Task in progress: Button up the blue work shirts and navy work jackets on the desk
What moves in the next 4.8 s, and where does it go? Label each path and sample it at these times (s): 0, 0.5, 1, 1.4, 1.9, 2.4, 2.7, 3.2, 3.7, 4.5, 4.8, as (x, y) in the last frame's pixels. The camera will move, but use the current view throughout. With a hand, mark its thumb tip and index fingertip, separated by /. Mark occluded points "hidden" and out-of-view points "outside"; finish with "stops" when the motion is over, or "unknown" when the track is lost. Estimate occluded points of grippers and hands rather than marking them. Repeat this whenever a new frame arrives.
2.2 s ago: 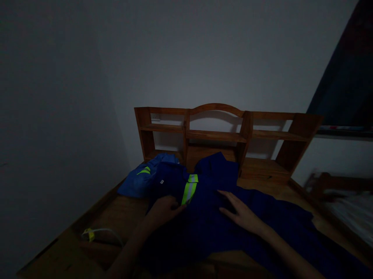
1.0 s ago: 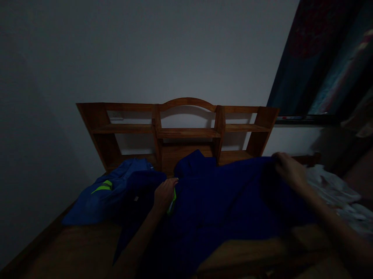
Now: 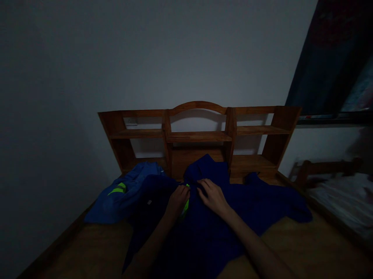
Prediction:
right hand: (201, 191)/(198, 184) (199, 196)/(195, 191) (200, 197)/(196, 197) (200, 196)/(197, 195) (200, 196)/(195, 192) (200, 196)/(195, 190) (200, 195)/(197, 191) (200, 195)/(199, 196) (200, 197)/(197, 194) (203, 193)/(201, 187) (230, 183)/(228, 178)

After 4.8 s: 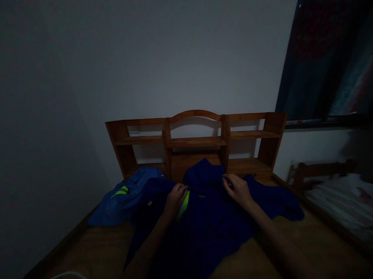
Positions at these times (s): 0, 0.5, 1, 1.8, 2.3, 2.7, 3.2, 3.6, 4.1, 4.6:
navy work jacket with reflective stripes: (198, 215) (205, 217) (206, 211) (202, 218) stops
left hand: (186, 191)/(190, 187) (211, 196)/(218, 192) (214, 196)/(216, 197) (213, 195)/(216, 194) (214, 196)/(217, 193) (215, 197)/(218, 194) (216, 198)/(219, 197) (217, 199)/(220, 195) (211, 193)/(214, 191) (199, 187)/(201, 185)
right hand: (224, 183)/(222, 178) (224, 201)/(220, 192) (225, 195)/(219, 193) (223, 197)/(216, 193) (222, 196)/(220, 193) (222, 197)/(219, 194) (223, 196)/(221, 197) (223, 195)/(222, 197) (226, 194)/(222, 190) (229, 193)/(228, 190)

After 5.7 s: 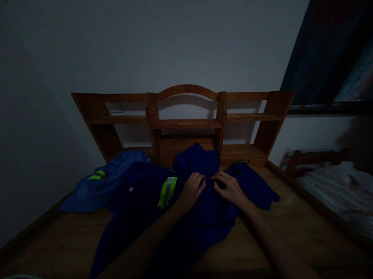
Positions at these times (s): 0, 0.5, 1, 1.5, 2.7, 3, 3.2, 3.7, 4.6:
left hand: (205, 182)/(207, 179) (204, 182)/(206, 181) (206, 184)/(209, 181) (207, 188)/(209, 188) (207, 185)/(210, 181) (206, 184)/(210, 182) (206, 184)/(207, 185) (206, 182)/(206, 186) (187, 169)/(185, 160)
right hand: (216, 182)/(211, 179) (216, 181)/(209, 176) (214, 183)/(210, 180) (213, 183)/(210, 182) (213, 182)/(211, 181) (212, 182)/(212, 181) (213, 183)/(212, 182) (213, 183)/(212, 184) (231, 169)/(234, 165)

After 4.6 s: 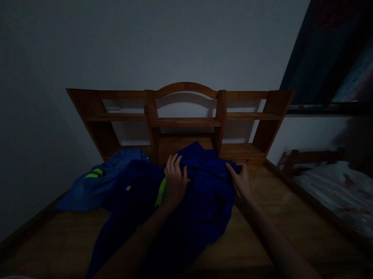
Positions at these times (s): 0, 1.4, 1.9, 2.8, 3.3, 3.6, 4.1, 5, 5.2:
left hand: (186, 168)/(184, 159) (194, 174)/(197, 169) (198, 178)/(201, 173) (200, 178)/(203, 176) (204, 186)/(207, 183) (205, 189)/(211, 185) (202, 181)/(206, 179) (200, 179)/(203, 169) (208, 184)/(211, 175)
right hand: (230, 168)/(233, 164) (229, 168)/(228, 167) (219, 178)/(218, 173) (224, 168)/(224, 166) (227, 168)/(225, 167) (227, 169)/(225, 166) (227, 169)/(225, 165) (217, 173)/(216, 168) (215, 176)/(213, 173)

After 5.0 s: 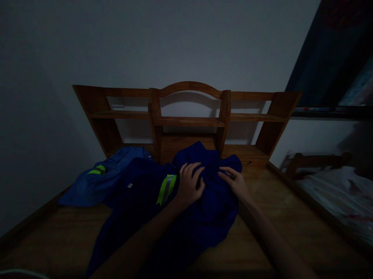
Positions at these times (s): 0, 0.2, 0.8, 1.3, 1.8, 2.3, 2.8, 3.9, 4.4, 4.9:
navy work jacket with reflective stripes: (184, 202) (183, 202) (183, 202) (184, 202) (184, 203) (183, 203) (182, 203) (183, 200) (184, 200) (148, 88)
left hand: (202, 179)/(206, 169) (210, 184)/(214, 175) (206, 179)/(207, 177) (205, 179)/(207, 175) (208, 184)/(210, 182) (209, 185)/(211, 181) (205, 180)/(207, 177) unknown
right hand: (220, 173)/(219, 169) (218, 176)/(215, 173) (214, 180)/(211, 172) (214, 180)/(212, 177) (216, 179)/(212, 175) (215, 179)/(211, 176) (213, 180)/(212, 179) (253, 170)/(263, 155) (192, 204)/(189, 185) outside

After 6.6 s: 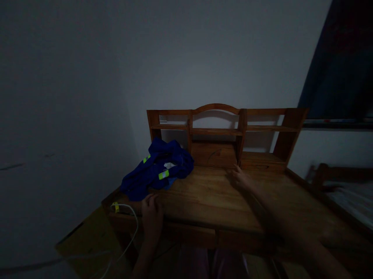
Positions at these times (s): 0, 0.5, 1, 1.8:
left hand: (160, 200)/(161, 195) (205, 171)/(206, 173) unknown
right hand: (231, 178)/(228, 173) (242, 174)/(236, 170) (243, 171)/(238, 172) (247, 173)/(243, 174)

